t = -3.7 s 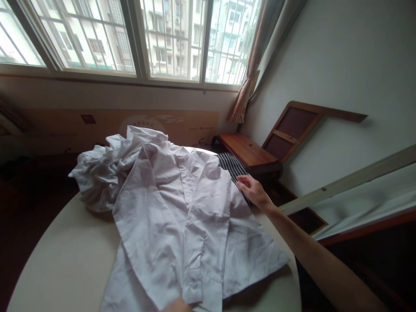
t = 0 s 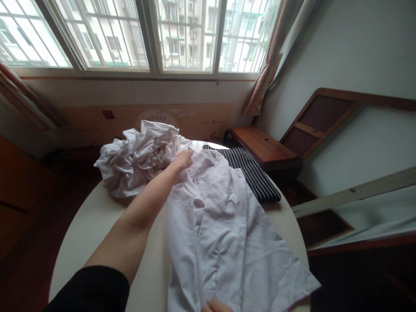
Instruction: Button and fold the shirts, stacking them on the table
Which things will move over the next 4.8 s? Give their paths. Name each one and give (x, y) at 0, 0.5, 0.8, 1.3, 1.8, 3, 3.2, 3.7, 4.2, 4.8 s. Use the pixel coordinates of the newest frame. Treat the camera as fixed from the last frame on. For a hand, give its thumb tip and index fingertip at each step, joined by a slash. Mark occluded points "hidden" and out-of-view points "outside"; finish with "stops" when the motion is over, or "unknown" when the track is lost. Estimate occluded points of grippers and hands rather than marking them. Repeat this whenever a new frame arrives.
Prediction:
white shirt: (218, 227) (214, 225) (214, 225) (207, 222) (208, 221) (206, 219) (207, 221) (205, 210) (205, 211) (210, 235)
left hand: (193, 161)/(192, 158) (188, 198)/(192, 181) (187, 220)/(194, 196) (181, 168)/(179, 161) (178, 170)/(175, 175) (178, 179)/(179, 183) (179, 177)/(181, 175) (176, 151)/(176, 154) (193, 167)/(190, 157) (193, 215)/(193, 190)

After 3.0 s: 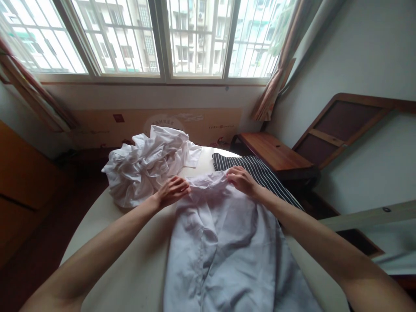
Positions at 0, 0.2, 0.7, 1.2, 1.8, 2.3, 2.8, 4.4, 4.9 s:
white shirt: (220, 241) (221, 243) (219, 232) (218, 230) (228, 266) (228, 266) (228, 266) (206, 231) (206, 232)
left hand: (187, 191)/(189, 194) (188, 188)/(190, 186) (186, 160)/(185, 162) (203, 177)/(200, 166) (204, 233)/(204, 203) outside/(221, 306) outside/(242, 302) (201, 174)/(205, 172) (210, 168)/(211, 168)
right hand: (229, 179)/(228, 183) (229, 182)/(225, 180) (213, 152)/(216, 158) (209, 156)/(213, 151) (199, 188)/(200, 175) (190, 209)/(188, 192) (245, 240)/(246, 216) (207, 275)/(192, 257) (211, 188)/(209, 189)

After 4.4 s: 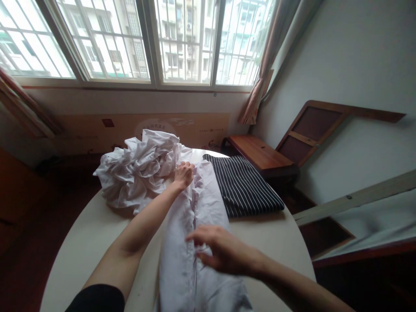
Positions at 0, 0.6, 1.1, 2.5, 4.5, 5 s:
white shirt: (198, 225) (198, 226) (198, 226) (200, 243) hidden (197, 206)
left hand: (192, 173)/(196, 171) (201, 168)/(202, 167) (202, 160)/(201, 162) outside/(222, 282) unknown
right hand: (197, 256)/(184, 242) (202, 185)/(200, 187) (201, 181)/(202, 171) (201, 247)/(191, 228) unknown

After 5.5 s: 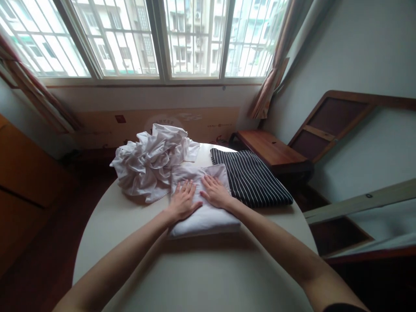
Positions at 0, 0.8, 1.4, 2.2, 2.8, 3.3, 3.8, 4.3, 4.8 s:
white shirt: (203, 204) (203, 204) (203, 204) (200, 204) (201, 216) (226, 147) (262, 160) (257, 173) (244, 158)
left hand: (203, 203)/(197, 186) (192, 185)/(190, 172) (184, 246)/(191, 213) (182, 225)/(177, 202) (180, 231)/(178, 233) (203, 116)/(209, 120) (241, 173)/(238, 174) (231, 196)/(229, 193) (239, 201)/(241, 187)
right hand: (200, 193)/(202, 180) (212, 179)/(217, 167) (217, 228)/(211, 201) (226, 223)/(227, 203) (234, 233)/(229, 224) unknown

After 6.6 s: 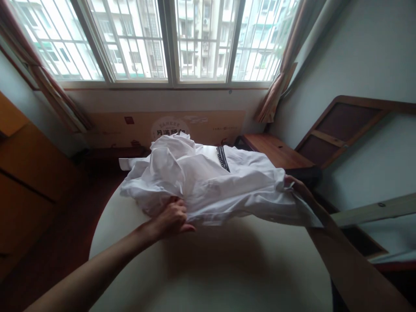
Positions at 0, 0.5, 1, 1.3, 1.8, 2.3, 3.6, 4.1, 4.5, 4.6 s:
white shirt: (208, 189) (222, 201) (239, 218) (238, 238) (232, 234) hidden (228, 243) (197, 140) (212, 187) (213, 187)
left hand: (192, 230)/(180, 227) (167, 181)/(170, 175) (228, 290)/(233, 292) (223, 193)/(221, 176) (202, 180)/(203, 179) (187, 171)/(188, 172) (223, 201)/(222, 194) unknown

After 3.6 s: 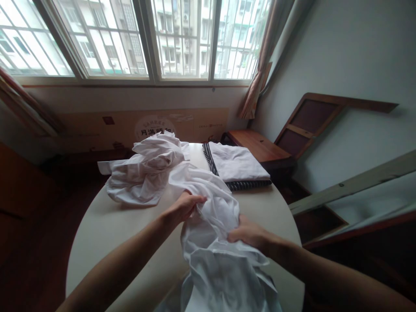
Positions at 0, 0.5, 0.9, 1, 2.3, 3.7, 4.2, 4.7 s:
white shirt: (214, 234) (178, 137) (198, 183) (200, 183) (175, 211) hidden (207, 209) (195, 184)
right hand: (230, 234)/(219, 216) (218, 122)/(214, 124) (228, 185)/(223, 188) (229, 185)/(227, 192) (215, 185)/(219, 180) unknown

